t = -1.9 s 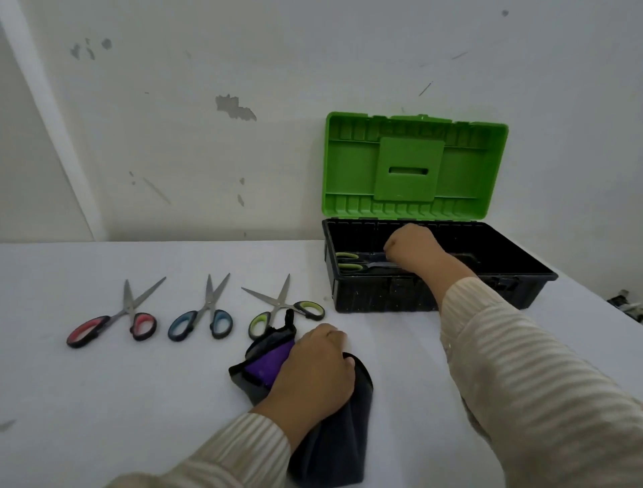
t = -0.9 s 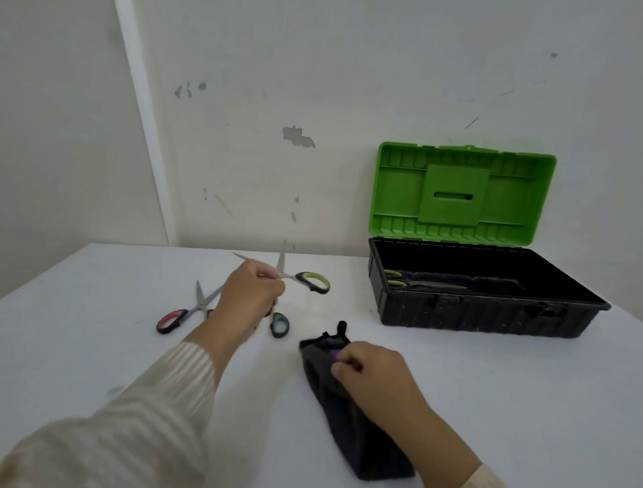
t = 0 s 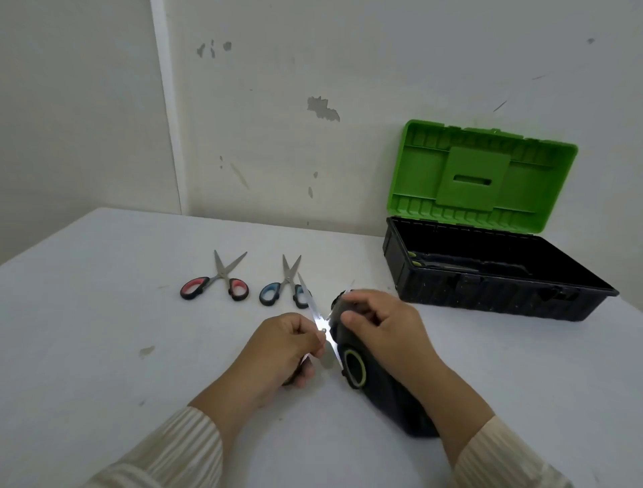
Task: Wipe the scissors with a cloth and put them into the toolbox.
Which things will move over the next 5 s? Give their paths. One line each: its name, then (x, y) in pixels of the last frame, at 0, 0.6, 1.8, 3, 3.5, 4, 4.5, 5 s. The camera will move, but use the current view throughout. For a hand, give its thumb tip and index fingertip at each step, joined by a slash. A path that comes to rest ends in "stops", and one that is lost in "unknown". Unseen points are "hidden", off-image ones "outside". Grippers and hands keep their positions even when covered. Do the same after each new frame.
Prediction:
green-handled scissors: (323, 330) (333, 337) (323, 319) (317, 329) (328, 337) (329, 330) (328, 317) (328, 328)
gray and purple cloth: (382, 380) (385, 394) (385, 390) (382, 376) (385, 368) (388, 363) (389, 394) (395, 375)
left hand: (322, 334)/(320, 345) (329, 336)/(326, 347) (316, 312)/(322, 313) (325, 315)/(332, 336) (327, 315)/(334, 335) (325, 310)/(333, 332) (318, 320)/(322, 310) (322, 322)/(320, 341)
right hand: (343, 314)/(336, 301) (336, 319)/(332, 322) (343, 330)/(339, 337) (355, 305)/(346, 303) (366, 301)/(358, 297) (377, 297)/(369, 291) (340, 326)/(347, 351) (367, 309)/(365, 312)

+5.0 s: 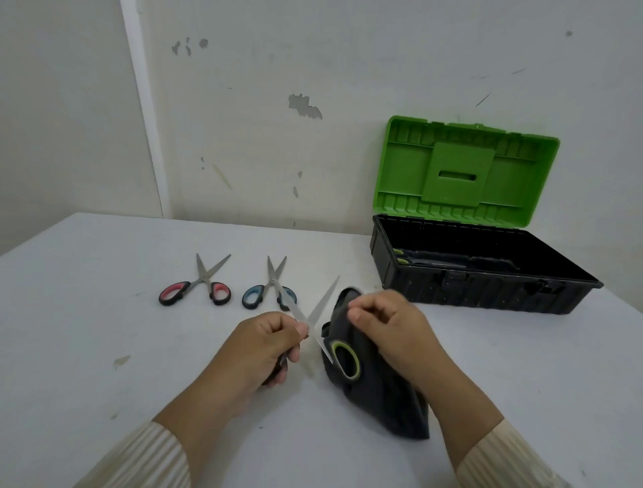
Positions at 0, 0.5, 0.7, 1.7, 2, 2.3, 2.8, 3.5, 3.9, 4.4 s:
green-handled scissors: (309, 330) (317, 337) (316, 335) (311, 327) (316, 298) (281, 311) (304, 328) (313, 334) (307, 332) (281, 300)
gray and purple cloth: (378, 376) (369, 386) (368, 387) (378, 394) (368, 388) (365, 389) (377, 395) (386, 365) (372, 390) (392, 363)
left hand: (304, 324)/(301, 344) (320, 340)/(315, 355) (320, 338)/(314, 354) (303, 328)/(304, 341) (297, 310)/(311, 308) (286, 308)/(301, 314) (305, 355)/(315, 365) (304, 346)/(314, 357) (301, 348)/(311, 360) (287, 308)/(292, 307)
right hand: (349, 309)/(347, 313) (328, 321)/(320, 316) (326, 323)/(318, 313) (338, 335)/(335, 348) (337, 316)/(334, 332) (326, 326)/(323, 335) (329, 338)/(320, 335) (384, 293)/(373, 291) (330, 318)/(321, 319) (288, 337)/(283, 333)

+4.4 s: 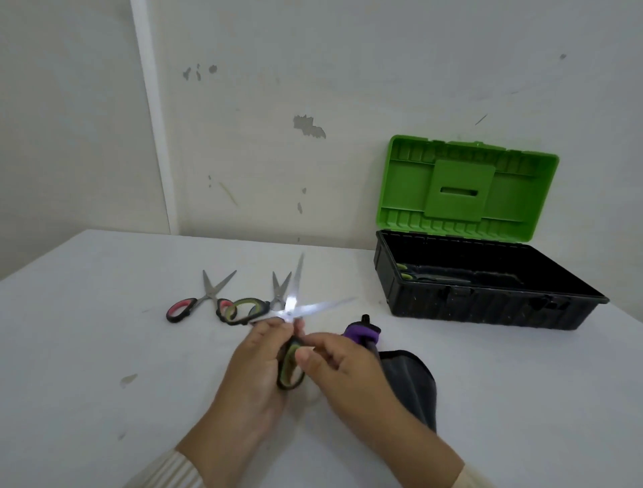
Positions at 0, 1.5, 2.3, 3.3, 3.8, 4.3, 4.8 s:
green-handled scissors: (287, 317) (458, 319) (489, 256) (494, 281) stops
blue-handled scissors: (278, 298) (278, 298) (278, 298) (278, 298) (285, 303) (289, 328) (313, 353)
gray and purple cloth: (400, 376) (400, 376) (400, 376) (400, 376) (364, 380) (357, 391) (379, 383)
left hand: (293, 325)/(298, 324) (425, 345)/(414, 308) (481, 343)/(466, 319) (356, 288)/(378, 276) (269, 306)/(267, 303) (288, 343)/(296, 344) (310, 348)/(306, 369)
right hand: (295, 354)/(290, 350) (452, 305)/(446, 311) (502, 260)/(500, 264) (400, 309)/(386, 301) (363, 324)/(347, 320) (326, 336)/(320, 327) (363, 308)/(357, 285)

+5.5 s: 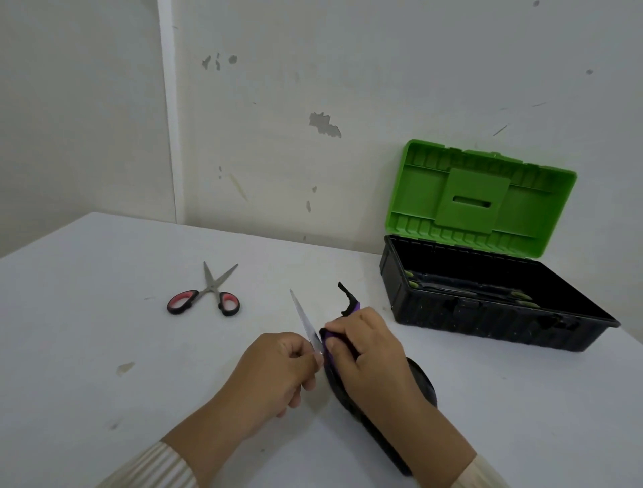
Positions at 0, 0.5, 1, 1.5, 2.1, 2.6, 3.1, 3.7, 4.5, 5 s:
blue-handled scissors: (318, 349) (324, 361) (324, 357) (322, 353) (309, 319) (304, 343) (310, 339) (315, 348) (322, 327) (312, 346)
gray and purple cloth: (372, 402) (376, 409) (384, 415) (389, 395) (383, 412) (393, 388) (377, 411) (388, 388) (382, 403) (383, 406)
left hand: (320, 353)/(314, 375) (321, 352)/(310, 376) (320, 354)/(311, 376) (313, 347)/(305, 370) (299, 321)/(307, 325) (306, 338)/(310, 350) (305, 357)/(312, 371) (309, 352)/(315, 366) (309, 336)/(319, 319) (315, 339)/(305, 364)
right hand: (331, 334)/(323, 328) (339, 328)/(334, 320) (342, 335)/(331, 333) (387, 315)/(369, 306) (334, 339)/(335, 353) (389, 316)/(382, 298) (320, 343)/(318, 340) (386, 307)/(380, 300) (353, 309)/(351, 342) (356, 327)/(354, 337)

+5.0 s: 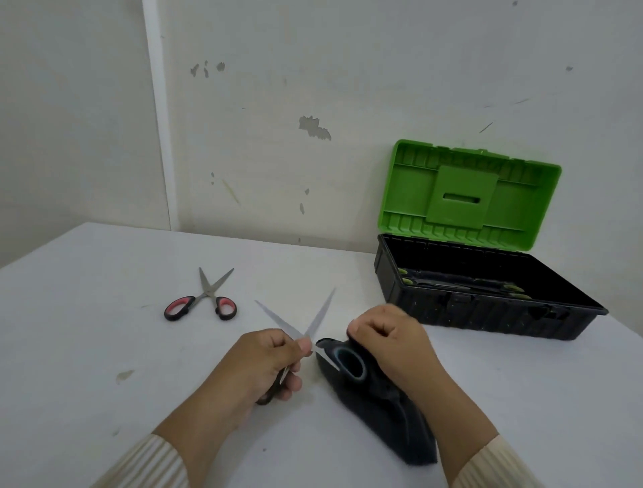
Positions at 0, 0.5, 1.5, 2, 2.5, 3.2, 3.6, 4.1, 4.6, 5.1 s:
blue-handled scissors: (308, 346) (309, 346) (309, 349) (306, 339) (300, 329) (315, 345) (308, 337) (312, 339) (304, 335) (247, 307)
gray and purple cloth: (380, 400) (388, 377) (383, 395) (386, 413) (382, 412) (374, 405) (379, 398) (371, 406) (371, 404) (403, 383)
left hand: (311, 339)/(302, 364) (314, 357)/(304, 375) (315, 358)/(302, 375) (301, 339)/(300, 354) (306, 334)/(313, 337) (313, 356)/(319, 370) (311, 355)/(317, 371) (312, 355)/(317, 370) (301, 341)/(305, 358) (259, 310)/(261, 314)
right hand: (351, 326)/(350, 335) (335, 348)/(325, 346) (325, 344)/(320, 345) (330, 348)/(328, 355) (323, 342)/(324, 351) (331, 330)/(320, 324) (319, 349)/(309, 348) (325, 342)/(315, 336) (329, 334)/(322, 330) (295, 352)/(293, 358)

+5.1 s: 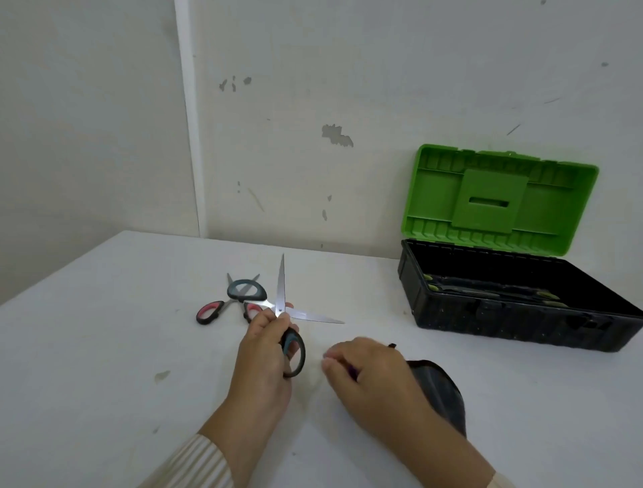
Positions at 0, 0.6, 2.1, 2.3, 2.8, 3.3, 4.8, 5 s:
blue-handled scissors: (278, 313) (339, 303) (556, 259) (533, 291) (537, 304) stops
red-handled scissors: (233, 300) (233, 300) (233, 300) (233, 300) (233, 300) (233, 300) (328, 353) (333, 352)
gray and purple cloth: (432, 392) (377, 388) (377, 388) (377, 388) (377, 388) (391, 405) (418, 383) (397, 396)
left hand: (287, 316)/(289, 320) (304, 321)/(310, 314) (508, 371)/(484, 339) (502, 362)/(480, 332) (497, 359)/(477, 333) (325, 300)/(344, 287) (321, 353)/(323, 367) (341, 363)/(326, 383)
right hand: (323, 358)/(321, 363) (361, 338)/(353, 333) (557, 265)/(556, 267) (542, 297)/(532, 298) (535, 276)/(529, 282) (378, 354)/(367, 346) (417, 313)/(423, 290) (352, 352)/(342, 352)

